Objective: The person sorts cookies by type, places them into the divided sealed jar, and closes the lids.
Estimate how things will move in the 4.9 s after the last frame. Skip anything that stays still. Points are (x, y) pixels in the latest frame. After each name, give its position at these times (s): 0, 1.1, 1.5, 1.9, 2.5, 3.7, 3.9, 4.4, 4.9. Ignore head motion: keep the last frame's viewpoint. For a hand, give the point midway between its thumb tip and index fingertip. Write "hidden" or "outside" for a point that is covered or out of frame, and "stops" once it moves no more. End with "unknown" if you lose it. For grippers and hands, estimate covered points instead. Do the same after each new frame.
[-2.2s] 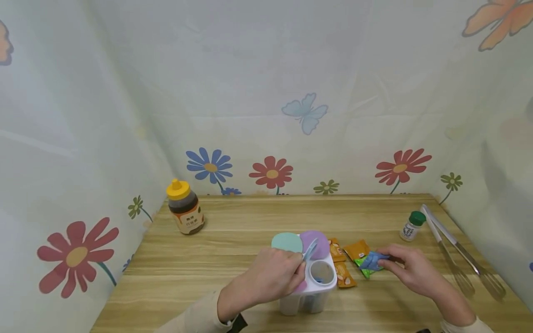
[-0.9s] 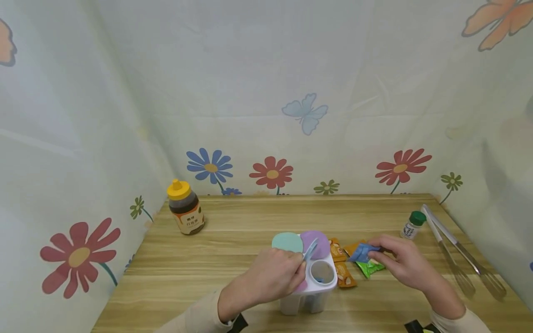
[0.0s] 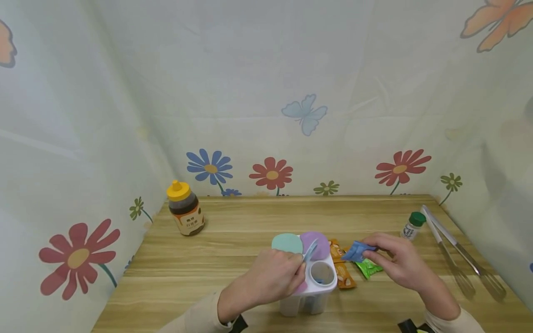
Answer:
blue cookie packet: (357, 252) (339, 253) (333, 254) (327, 260) (320, 269) (321, 278) (321, 278) stops
left hand: (292, 268) (292, 268) (292, 268) (292, 268) (293, 269) (293, 269) (292, 269) (294, 269) (301, 261)
right hand: (354, 250) (340, 248) (335, 250) (328, 254) (321, 266) (323, 284) (322, 282) (320, 264) (320, 256)

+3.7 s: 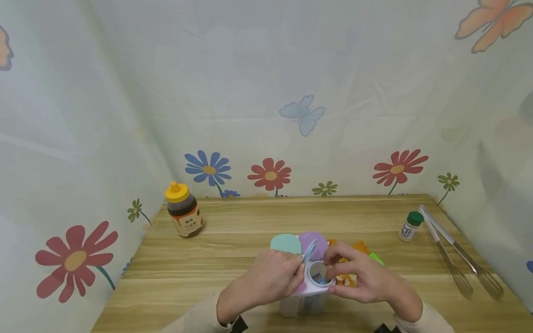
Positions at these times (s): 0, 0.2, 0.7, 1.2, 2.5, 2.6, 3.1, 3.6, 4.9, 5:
left hand: (291, 269) (291, 269) (293, 269) (300, 261) (317, 278) (317, 278) (318, 279) (315, 281) (292, 270) (287, 269)
right hand: (322, 284) (321, 281) (318, 264) (318, 256) stops

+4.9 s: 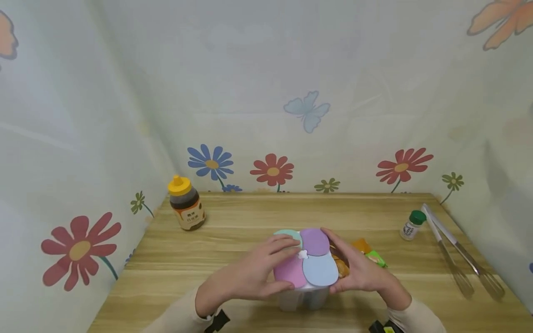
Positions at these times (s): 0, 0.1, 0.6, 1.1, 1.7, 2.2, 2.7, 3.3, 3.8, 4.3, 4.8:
left hand: (293, 266) (288, 265) (270, 260) (268, 259) unknown

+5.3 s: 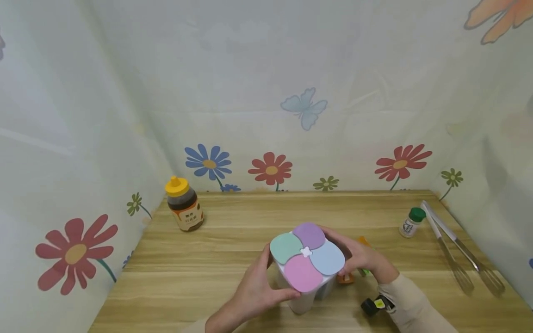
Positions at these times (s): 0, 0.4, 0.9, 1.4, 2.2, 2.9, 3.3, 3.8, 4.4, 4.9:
left hand: (285, 261) (287, 263) (288, 264) (287, 263) (274, 254) (275, 249) (278, 248) (282, 248) stops
right hand: (319, 246) (318, 245) (320, 245) (322, 247) (325, 249) stops

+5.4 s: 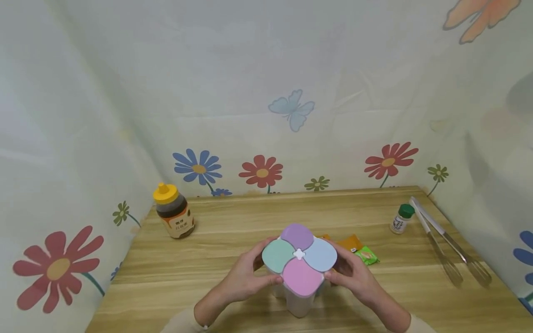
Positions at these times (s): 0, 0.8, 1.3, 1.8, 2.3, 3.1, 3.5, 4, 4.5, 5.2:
left hand: (275, 253) (277, 257) (276, 256) (277, 259) (278, 261) (279, 265) (279, 267) (277, 270) (276, 270) (272, 271)
right hand: (317, 253) (316, 249) (315, 245) (312, 244) (311, 242) (308, 239) (307, 237) (303, 237) (305, 237) (314, 233)

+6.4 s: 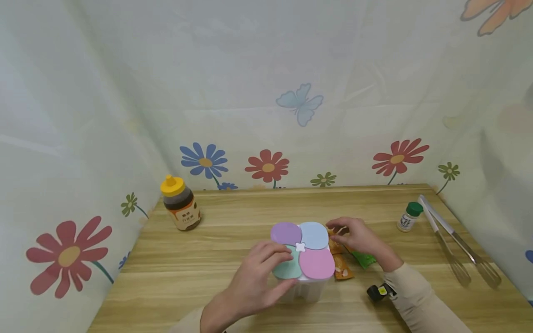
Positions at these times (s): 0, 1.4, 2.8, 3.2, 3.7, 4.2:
left hand: (290, 269) (308, 269) (312, 268) (311, 265) (309, 265) (307, 262)

